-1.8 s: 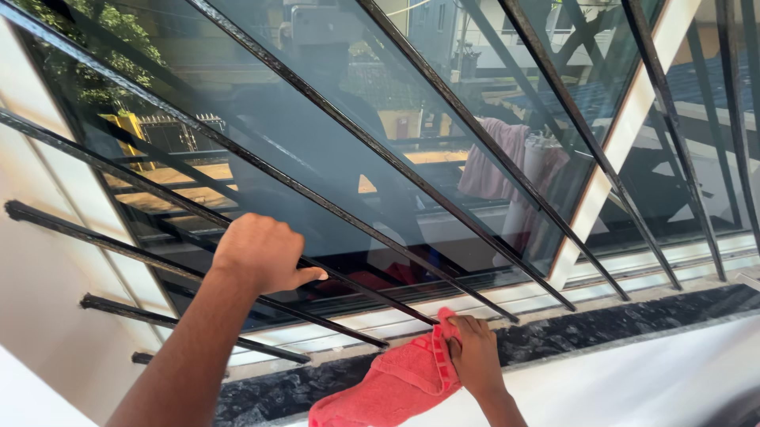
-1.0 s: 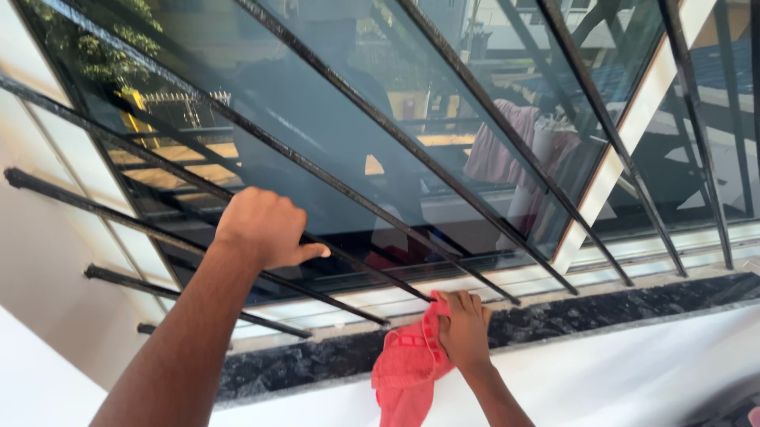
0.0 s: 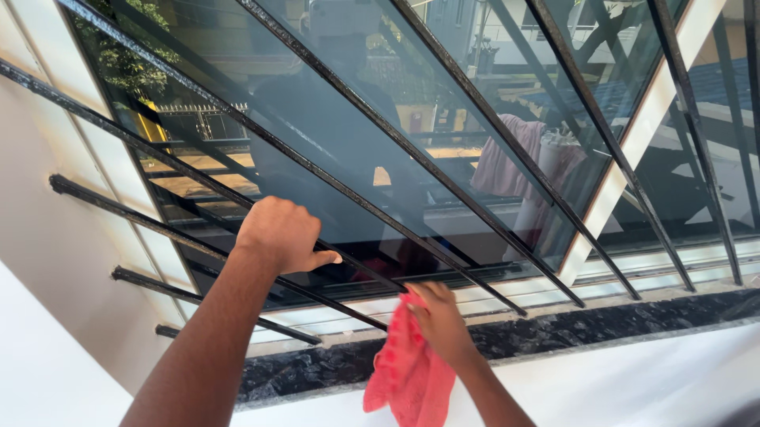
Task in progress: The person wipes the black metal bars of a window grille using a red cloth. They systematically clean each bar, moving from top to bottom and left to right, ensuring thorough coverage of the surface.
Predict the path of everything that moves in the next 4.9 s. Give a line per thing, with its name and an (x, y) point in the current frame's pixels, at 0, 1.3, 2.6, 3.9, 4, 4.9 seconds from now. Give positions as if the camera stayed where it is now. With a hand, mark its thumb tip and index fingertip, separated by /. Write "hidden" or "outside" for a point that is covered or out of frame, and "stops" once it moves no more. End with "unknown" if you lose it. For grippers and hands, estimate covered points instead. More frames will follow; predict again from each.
red cloth: (408, 370) (344, 315) (350, 342) (334, 341) (329, 337) (296, 327)
left hand: (337, 260)/(288, 246) (281, 237)/(237, 222) (214, 213)/(168, 188) (221, 223)/(171, 186) stops
right hand: (414, 304)/(408, 282) (311, 253)/(309, 233) (345, 274)/(337, 252) (323, 264)/(319, 247) (313, 259)/(309, 241) (281, 242)/(277, 226)

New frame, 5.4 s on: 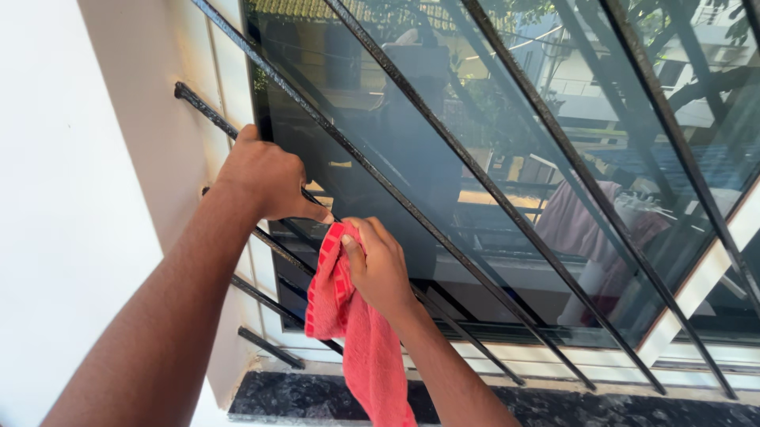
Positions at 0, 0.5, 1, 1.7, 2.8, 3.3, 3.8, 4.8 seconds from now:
red cloth: (360, 323) (354, 323) (332, 316) (307, 304) (243, 257) (218, 243) (226, 246) (223, 235)
left hand: (327, 231)/(290, 191) (316, 220)/(286, 192) (290, 205)/(272, 183) (247, 165)/(237, 149) (131, 93)/(36, 9) (142, 122)/(86, 51) (150, 135)/(149, 104) (146, 147)/(150, 124)
right hand: (346, 235)/(346, 220) (333, 233)/(346, 225) (323, 218)/(340, 214) (289, 212)/(307, 208) (222, 159)/(219, 141) (187, 128)/(184, 104) (165, 98)/(159, 84) (172, 106)/(166, 88)

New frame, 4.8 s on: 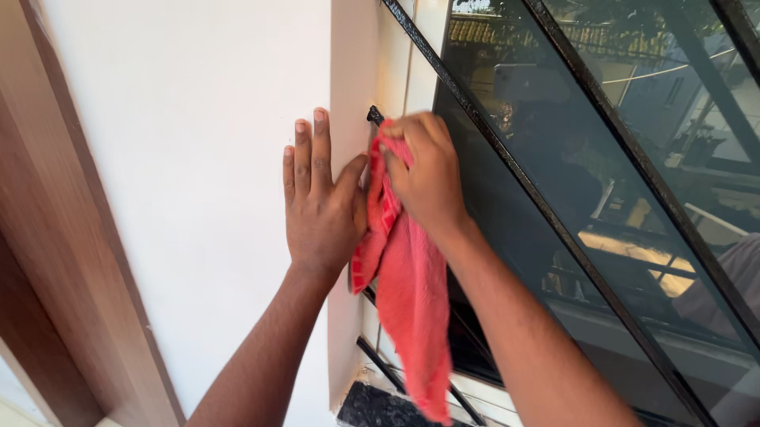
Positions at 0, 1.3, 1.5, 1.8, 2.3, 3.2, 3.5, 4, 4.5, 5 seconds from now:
red cloth: (406, 270) (381, 327) (381, 321) (381, 327) (393, 335) (388, 338) (391, 342) (399, 349) (401, 351) (404, 361)
left hand: (355, 180)/(361, 161) (357, 204)/(360, 188) (359, 205)/(360, 189) (360, 205)/(359, 191) (362, 213)/(357, 191) (366, 229)/(369, 210) (367, 231)/(373, 208) (375, 233)/(373, 212) (370, 234)/(372, 213) (366, 233)/(371, 212)
right hand: (388, 150)/(390, 135) (378, 217)/(376, 194) (377, 219)/(377, 192) (379, 220)/(375, 196) (387, 232)/(379, 210) (393, 244)/(390, 222) (393, 238)/(392, 230) (395, 246)/(396, 229) (406, 249)/(413, 231) (391, 263)/(408, 241)

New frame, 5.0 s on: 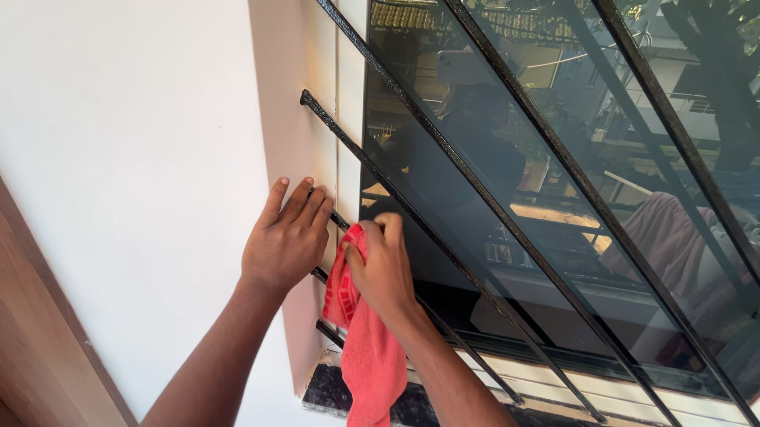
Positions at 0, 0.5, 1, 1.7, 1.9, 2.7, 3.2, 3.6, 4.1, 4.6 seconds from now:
red cloth: (366, 334) (366, 334) (366, 337) (375, 345) (368, 325) (369, 339) (372, 335) (381, 360) (373, 346) (388, 365)
left hand: (318, 219)/(321, 199) (318, 220)/(322, 197) (319, 223)/(320, 202) (319, 223)/(322, 200) (319, 222)/(322, 198) (320, 223)/(321, 200) (320, 224)/(321, 201) (347, 238)/(320, 195) (346, 246)/(314, 209) (349, 244)/(314, 211)
right hand: (346, 245)/(359, 223) (356, 247)/(365, 230) (363, 255)/(370, 241) (370, 261)/(375, 246) (353, 239)/(361, 223) (368, 254)/(379, 252) (363, 244)/(371, 244) (389, 273)/(399, 271) (371, 255)/(381, 255) (395, 282)/(402, 274)

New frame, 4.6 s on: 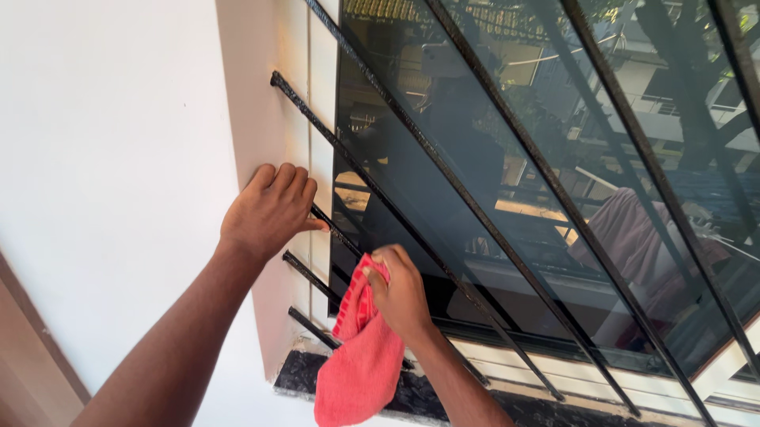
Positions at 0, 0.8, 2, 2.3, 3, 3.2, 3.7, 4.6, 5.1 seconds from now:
red cloth: (360, 350) (355, 336) (362, 340) (373, 357) (372, 361) (368, 355) (367, 360) (368, 368) (373, 374)
left hand: (323, 230)/(288, 195) (325, 227)/(291, 192) (327, 228)/(289, 190) (326, 229)/(289, 189) (325, 231)/(288, 192) (324, 230)/(290, 191) (322, 225)/(307, 203) stops
right hand: (369, 269)/(375, 260) (361, 255)/(367, 250) (368, 259)/(376, 252) (391, 283)/(398, 276) (389, 285)/(396, 276) (378, 274)/(386, 267) (395, 292)/(407, 289) (408, 290)/(407, 289) (434, 317)/(431, 313)

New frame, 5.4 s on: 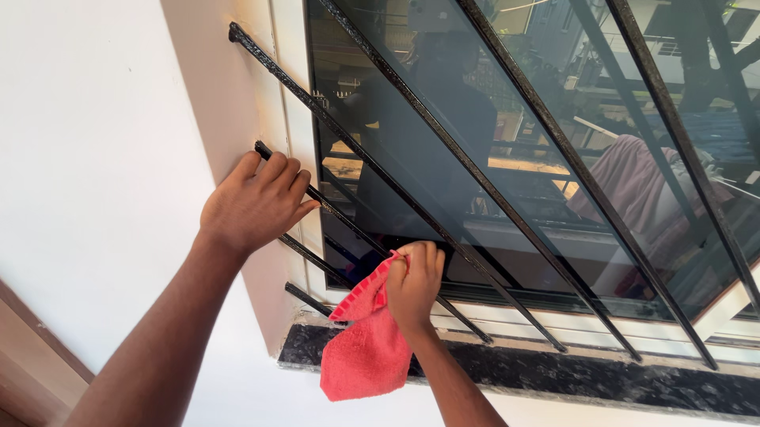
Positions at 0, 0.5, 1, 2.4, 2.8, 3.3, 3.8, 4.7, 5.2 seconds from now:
red cloth: (367, 338) (373, 342) (369, 337) (364, 346) (344, 320) (332, 258) (333, 260) (327, 268) (322, 272)
left hand: (315, 203)/(286, 183) (314, 204)/(287, 179) (316, 204)/(291, 178) (313, 204)/(287, 180) (311, 204)/(289, 180) (293, 184)/(278, 171) (288, 184)/(277, 182) (285, 181)/(276, 170) (279, 170)/(263, 160)
right hand: (402, 259)/(399, 257) (422, 272)/(418, 271) (377, 256)/(399, 257) (397, 279)/(397, 261) (342, 253)/(332, 241) (295, 157)/(278, 138) (296, 151)/(282, 130) (303, 174)/(286, 144) (296, 180)/(309, 131)

